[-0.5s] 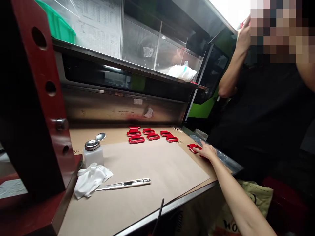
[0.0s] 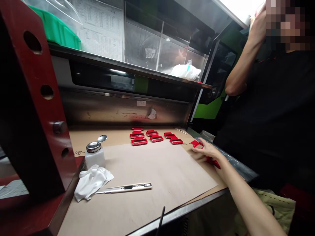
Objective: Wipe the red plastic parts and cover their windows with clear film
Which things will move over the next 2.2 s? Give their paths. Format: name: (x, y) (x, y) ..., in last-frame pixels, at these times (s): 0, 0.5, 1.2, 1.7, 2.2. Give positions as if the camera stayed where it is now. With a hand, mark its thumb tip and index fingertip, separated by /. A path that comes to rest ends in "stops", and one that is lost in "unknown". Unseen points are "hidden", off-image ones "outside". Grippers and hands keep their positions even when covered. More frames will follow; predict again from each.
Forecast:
red plastic part with window: (196, 144) outside hidden hidden hidden

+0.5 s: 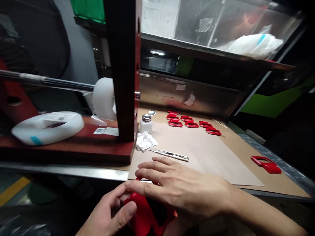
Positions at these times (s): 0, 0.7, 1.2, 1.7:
red plastic part with window: (149, 211) (83, 220) (86, 215) (84, 215)
right hand: (159, 232)/(128, 186) (122, 234)/(125, 188) unknown

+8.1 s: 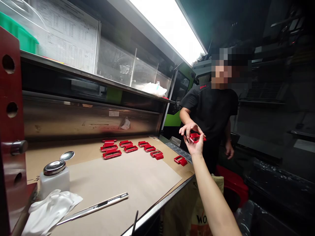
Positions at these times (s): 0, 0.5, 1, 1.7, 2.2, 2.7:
red plastic part with window: (195, 137) (160, 194) hidden hidden hidden hidden
right hand: (202, 132)/(193, 130) (171, 176)/(152, 174) unknown

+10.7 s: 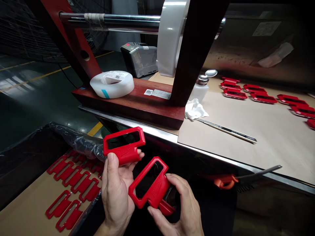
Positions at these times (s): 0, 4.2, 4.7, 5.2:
red plastic part with window: (124, 146) (93, 158) (93, 158) (136, 172)
orange-handled metal tool: (236, 179) hidden hidden (246, 195)
left hand: (111, 151)/(130, 149) (76, 163)/(88, 156) (77, 159)/(92, 160) (126, 172)/(135, 179)

